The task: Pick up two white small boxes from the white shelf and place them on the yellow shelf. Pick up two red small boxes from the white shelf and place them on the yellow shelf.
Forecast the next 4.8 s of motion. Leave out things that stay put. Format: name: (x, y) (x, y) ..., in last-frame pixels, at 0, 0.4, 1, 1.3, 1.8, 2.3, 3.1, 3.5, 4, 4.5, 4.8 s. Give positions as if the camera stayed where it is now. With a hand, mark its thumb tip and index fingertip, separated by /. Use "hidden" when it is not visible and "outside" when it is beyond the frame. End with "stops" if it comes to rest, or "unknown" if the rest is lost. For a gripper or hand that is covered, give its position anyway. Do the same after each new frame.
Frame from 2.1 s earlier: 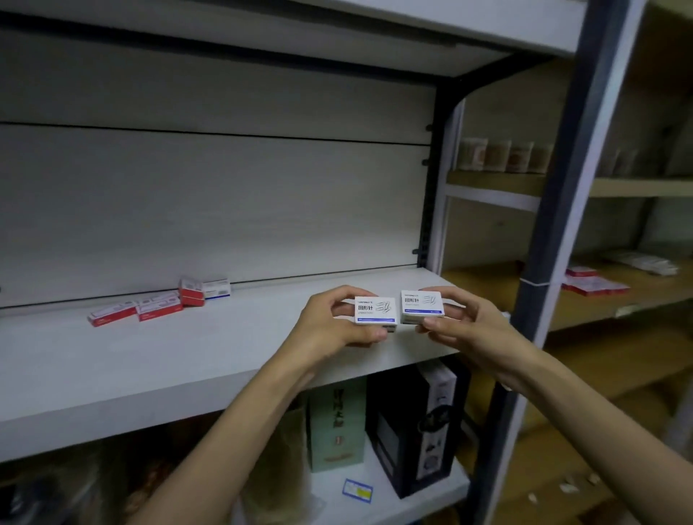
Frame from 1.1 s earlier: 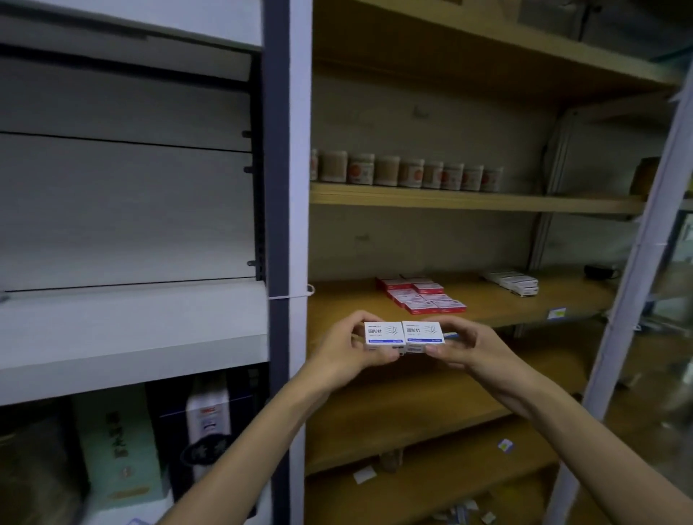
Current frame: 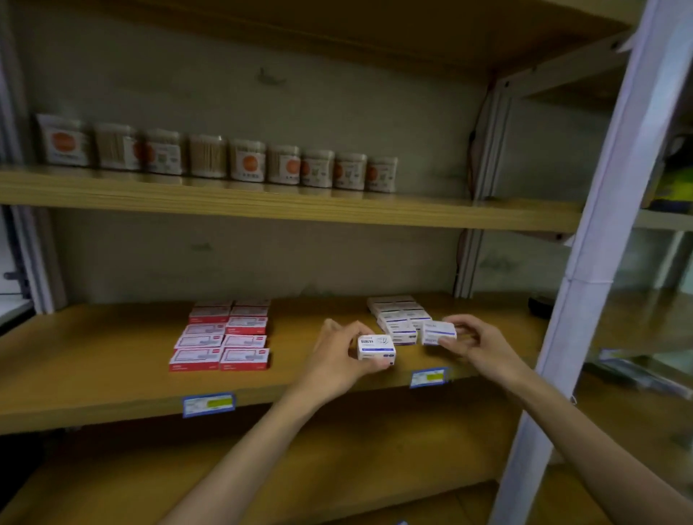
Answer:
white small box with blue stripe: (376, 347) (400, 349) (413, 343) (405, 347) stops
left hand: (391, 360)/(379, 337) (414, 354)/(391, 332) (425, 349)/(388, 323) (374, 347)/(366, 330) (76, 402)/(88, 377) outside outside outside outside outside outside
right hand: (441, 342)/(440, 325) (437, 339)/(435, 315) (431, 337)/(438, 322) (396, 330)/(392, 319) (99, 380)/(91, 367) outside outside outside outside outside outside

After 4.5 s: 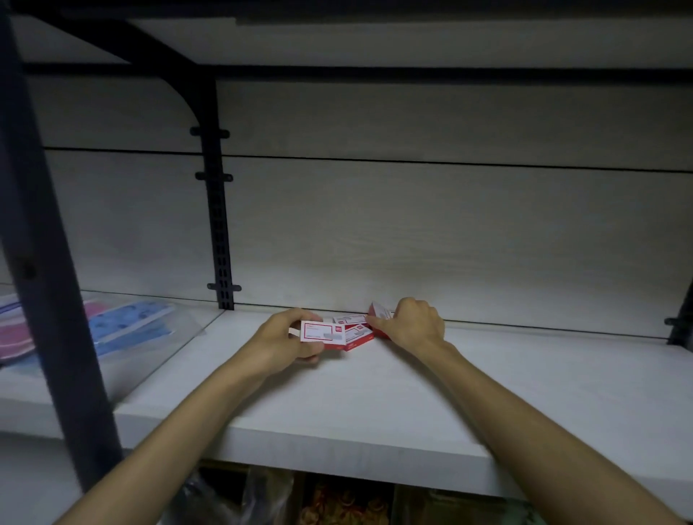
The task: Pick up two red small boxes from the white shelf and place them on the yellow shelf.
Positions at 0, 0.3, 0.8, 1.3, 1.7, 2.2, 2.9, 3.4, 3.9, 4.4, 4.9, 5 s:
red small box: (323, 332) (323, 345) (325, 359) (329, 360) (362, 360) (680, 470) outside outside outside outside outside outside
red small box: (379, 313) (389, 321) (407, 326) (390, 333) (453, 351) outside outside outside outside outside outside outside
left hand: (319, 348)/(320, 326) (320, 359)/(321, 336) (324, 375)/(327, 348) (328, 376)/(331, 347) (363, 378)/(365, 344) (664, 489)/(664, 440) outside outside outside outside outside outside
right hand: (367, 314)/(399, 325) (400, 322)/(406, 339) (391, 341)/(390, 327) (395, 335)/(388, 335) (460, 362)/(454, 339) outside outside outside outside outside outside outside

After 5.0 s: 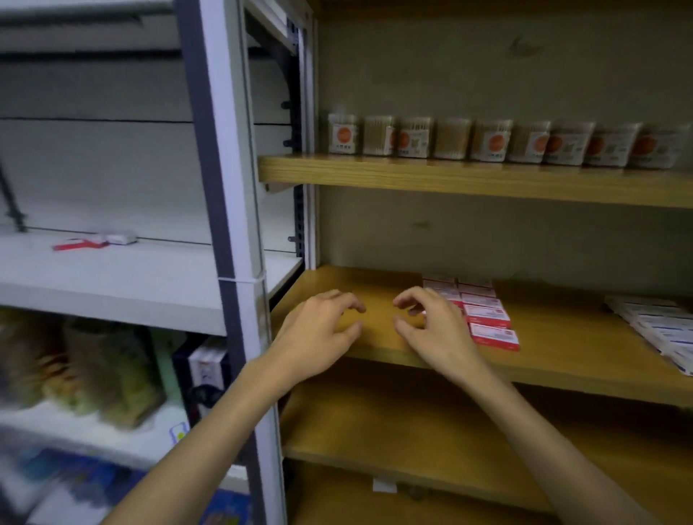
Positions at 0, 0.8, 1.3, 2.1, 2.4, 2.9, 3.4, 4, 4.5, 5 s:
red small box: (70, 245) (70, 245) (70, 245) (72, 241) (72, 242) (57, 223) (51, 217) (24, 224) (30, 244) (91, 299)
red small box: (96, 241) (96, 241) (96, 241) (96, 241) (93, 240) (92, 244) (85, 226) (37, 228) (27, 247) (89, 313)
left hand: (366, 318)/(368, 305) (45, 303)/(64, 288) (6, 274)/(22, 266) (61, 238)/(59, 235) (62, 246)/(60, 241) (47, 229)/(52, 212) (41, 225)/(47, 209) (10, 236)/(19, 219) (10, 258)/(23, 235) (70, 321)/(83, 286)
right hand: (393, 318)/(391, 306) (85, 300)/(75, 297) (59, 265)/(61, 259) (80, 240)/(92, 238) (80, 231)/(90, 241) (79, 248)/(94, 243) (68, 229)/(81, 228) (29, 234)/(50, 224) (20, 260)/(57, 242) (88, 333)/(138, 301)

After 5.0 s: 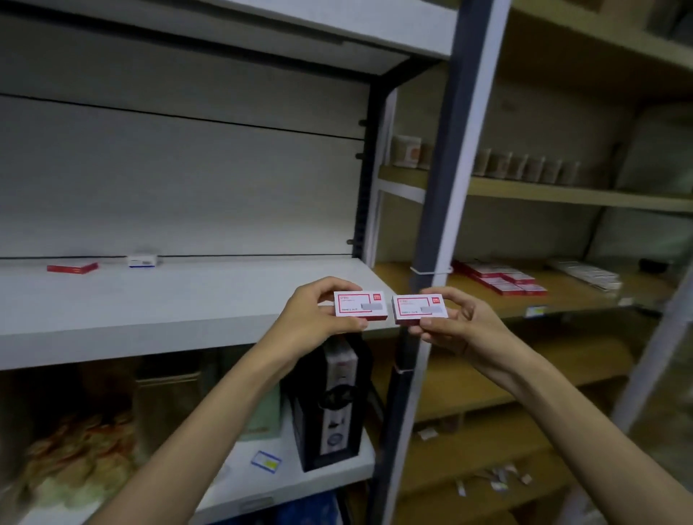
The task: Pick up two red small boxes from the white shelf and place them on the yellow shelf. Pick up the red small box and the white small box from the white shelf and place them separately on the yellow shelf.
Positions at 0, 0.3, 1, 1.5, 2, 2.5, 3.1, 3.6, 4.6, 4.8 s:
red small box: (360, 305) (469, 311) (512, 278) (502, 274) (503, 275) (505, 279) (505, 279) hidden hidden hidden
red small box: (419, 308) (511, 310) (562, 278) (548, 275) (537, 282) stops
left hand: (365, 326)/(362, 293) (474, 330)/(466, 299) (516, 284)/(504, 268) (506, 276)/(490, 267) (501, 278)/(488, 265) (522, 287)/(508, 278) (446, 319)/(428, 302) (277, 326)/(262, 297) (50, 273)/(51, 261) (42, 266)/(50, 252)
right hand: (422, 325)/(416, 297) (517, 327)/(504, 298) (564, 288)/(557, 275) (551, 284)/(546, 269) (537, 288)/(539, 280) (527, 287)/(521, 279) (458, 307)/(449, 297) (312, 311)/(302, 300) (149, 275)/(142, 267) (141, 266)/(137, 255)

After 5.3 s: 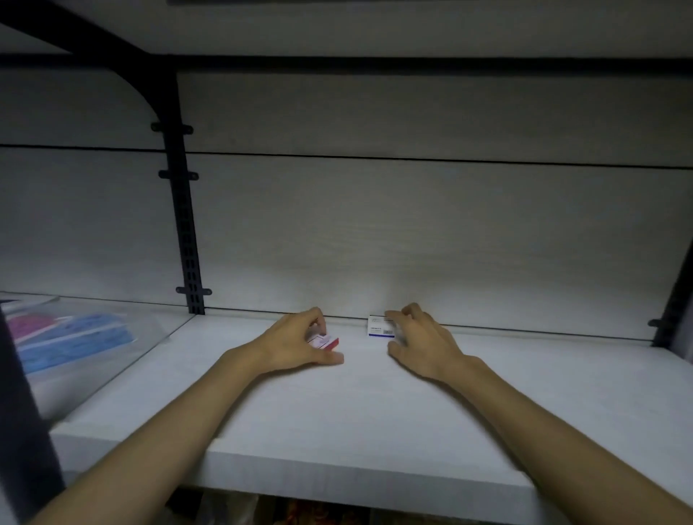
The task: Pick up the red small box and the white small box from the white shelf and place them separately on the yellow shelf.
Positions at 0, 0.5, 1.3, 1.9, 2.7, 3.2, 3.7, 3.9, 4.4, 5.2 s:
red small box: (324, 342) (323, 345) (338, 335) (426, 345) outside outside outside outside outside outside
white small box with blue stripe: (381, 326) (384, 329) (411, 334) (521, 361) outside outside outside outside outside outside
left hand: (345, 355)/(325, 337) (329, 353)/(322, 339) (343, 342)/(340, 319) (438, 365)/(432, 337) outside outside outside outside outside outside
right hand: (392, 342)/(388, 314) (377, 335)/(387, 323) (392, 339)/(410, 323) (519, 364)/(508, 345) outside outside outside outside outside outside

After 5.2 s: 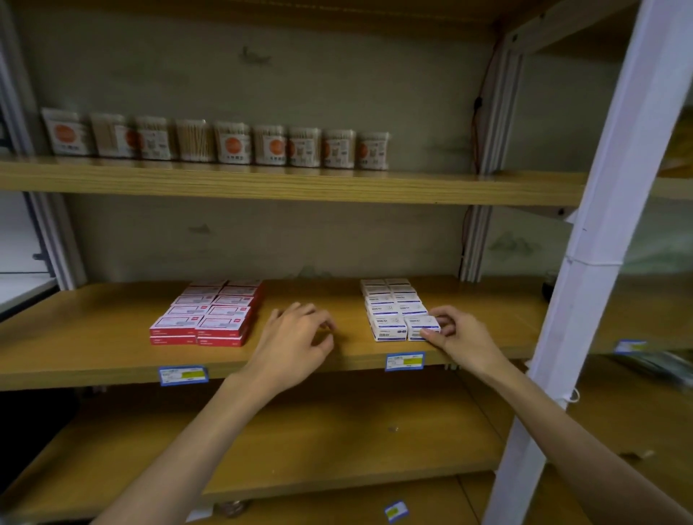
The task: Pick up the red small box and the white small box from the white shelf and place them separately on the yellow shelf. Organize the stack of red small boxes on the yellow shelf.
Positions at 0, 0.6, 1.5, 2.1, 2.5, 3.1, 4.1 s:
red small box: (186, 310) (186, 310) (182, 324) (177, 333) (173, 339) stops
red small box: (175, 324) (175, 324) (191, 334) (183, 341) (180, 346) stops
white small box with blue stripe: (423, 326) (415, 326) (403, 327) stops
red small box: (173, 339) (173, 339) (177, 343) (175, 349) (173, 354) stops
red small box: (219, 341) (218, 342) (216, 343) (205, 350) (208, 352) stops
left hand: (335, 330)/(338, 321) (279, 330)/(281, 317) (151, 328)/(154, 326) (162, 348)/(171, 328) (159, 356)/(165, 333) (154, 358)/(161, 336) (151, 358)/(159, 334)
right hand: (421, 332)/(425, 313) (364, 319)/(366, 304) (224, 324)/(239, 325) (210, 347)/(221, 324) stops

